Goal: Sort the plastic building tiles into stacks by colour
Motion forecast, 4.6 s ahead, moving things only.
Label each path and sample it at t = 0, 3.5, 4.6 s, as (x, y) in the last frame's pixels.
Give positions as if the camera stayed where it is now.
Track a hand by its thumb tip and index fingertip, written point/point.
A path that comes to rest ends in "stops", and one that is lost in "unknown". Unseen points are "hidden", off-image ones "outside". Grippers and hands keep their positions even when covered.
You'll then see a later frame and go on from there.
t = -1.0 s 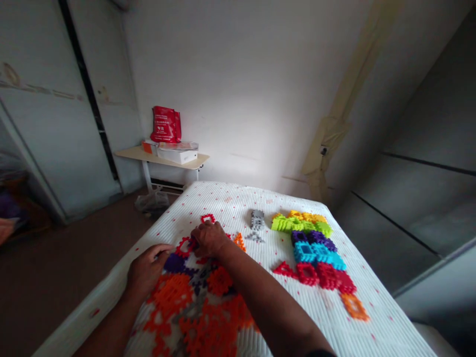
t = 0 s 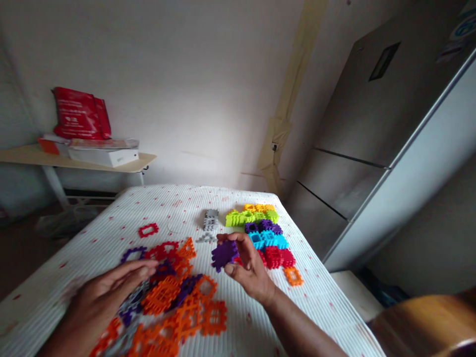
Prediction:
solid purple square tile: (224, 255) (277, 226) (277, 226)
purple square frame tile: (134, 255) (134, 255) (183, 246)
right hand: (226, 271)/(230, 243) (292, 223)/(290, 222) (233, 275)/(224, 275)

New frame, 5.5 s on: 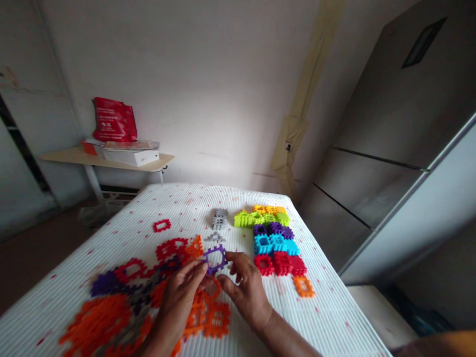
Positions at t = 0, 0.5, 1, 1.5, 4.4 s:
purple square frame tile: (215, 260) (216, 260) (260, 229) stops
solid purple square tile: (106, 283) (106, 283) (106, 283) (106, 283) (196, 259)
left hand: (211, 264)/(210, 265) (214, 268)/(213, 270) (209, 266)/(210, 265) (207, 267)/(209, 267) (188, 258)/(196, 246)
right hand: (220, 276)/(223, 259) (212, 278)/(221, 254) (262, 231)/(267, 229) (259, 230)/(265, 228) (223, 281)/(226, 263)

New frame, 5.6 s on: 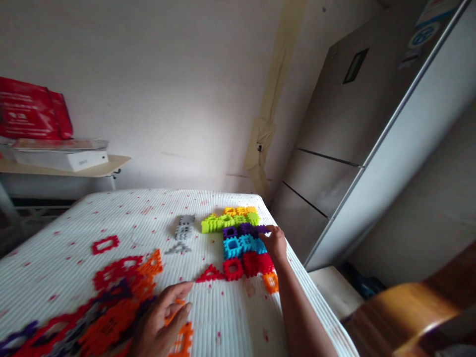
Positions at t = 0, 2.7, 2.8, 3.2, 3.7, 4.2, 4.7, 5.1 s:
purple triangle tile: hidden (119, 271) (147, 262) (211, 243) (213, 241) (209, 243) stops
purple triangle tile: hidden (113, 293) (113, 293) (113, 293) (113, 293) (113, 293) (120, 292) (134, 276)
left hand: (186, 300)/(188, 287) (92, 281)/(97, 275) unknown
right hand: (263, 234)/(265, 228) (268, 230)/(263, 228) (268, 230)/(264, 229) (269, 230)/(265, 229) (267, 231)/(263, 231) (262, 233)/(259, 232) (227, 256)/(220, 254) (206, 274)/(197, 273)

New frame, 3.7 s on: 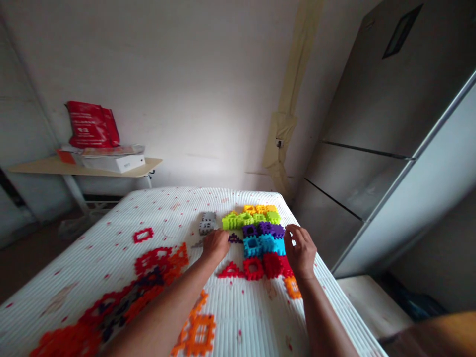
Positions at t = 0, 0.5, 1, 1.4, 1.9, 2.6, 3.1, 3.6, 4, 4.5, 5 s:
purple triangle tile: (149, 278) (149, 278) (155, 278) (166, 265) (229, 239) (237, 238) (238, 238) (232, 238) (232, 238) (232, 238) hidden
purple triangle tile: (177, 297) (177, 297) (177, 297) (177, 297) (177, 297) (177, 297) (177, 297) (177, 297) (177, 297) (175, 295) (210, 250)
left hand: (230, 243)/(226, 238) (212, 246)/(214, 244) (148, 284)/(168, 272) (161, 272)/(173, 261) (219, 243)/(224, 235) (237, 239)/(233, 235) (239, 241)/(235, 237) unknown
right hand: (289, 232)/(285, 230) (284, 233)/(281, 232) (248, 255)/(240, 252) (227, 271)/(219, 269) (290, 233)/(287, 232) (289, 234)/(285, 232) (288, 234)/(284, 232) (282, 237)/(277, 235) (203, 286)/(197, 283) (176, 304)/(175, 293) (215, 254)/(215, 250)

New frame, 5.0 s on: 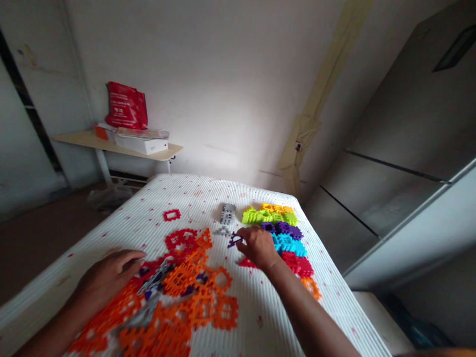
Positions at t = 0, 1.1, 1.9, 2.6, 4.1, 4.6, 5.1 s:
purple triangle tile: (235, 239) (248, 233) (246, 232) (249, 232) (249, 232) hidden hidden
purple triangle tile: (190, 289) (190, 289) (190, 289) (190, 289) (188, 289) (228, 241) (248, 232)
orange lattice tile: (178, 281) (178, 281) (178, 281) (179, 268) (184, 255) stops
right hand: (239, 243)/(238, 240) (253, 230)/(252, 231) (251, 230)/(249, 232) (188, 276)/(187, 264) (193, 290)/(196, 282) (228, 247)/(224, 238) (253, 228)/(249, 227)

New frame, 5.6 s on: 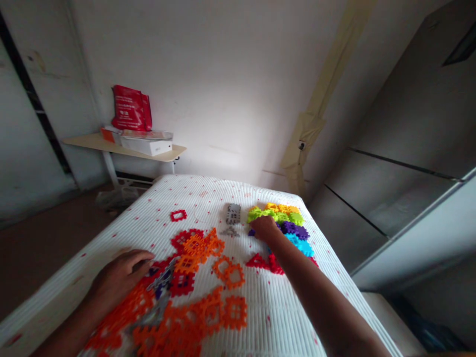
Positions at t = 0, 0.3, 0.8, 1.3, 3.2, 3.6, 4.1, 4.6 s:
purple lattice tile: (153, 271) (153, 271) (153, 271) (153, 271) (284, 226) (283, 227) (283, 228) (289, 229)
left hand: (151, 261)/(153, 261) (150, 261)/(153, 261) (154, 261)/(155, 261) (155, 279)/(163, 262) (155, 260)/(156, 253) stops
right hand: (259, 230)/(255, 229) (259, 230)/(256, 230) (211, 262)/(206, 250) (190, 286)/(187, 272) (282, 227)/(276, 225) (281, 226)/(277, 226) (279, 226)/(277, 227) (255, 234)/(250, 235)

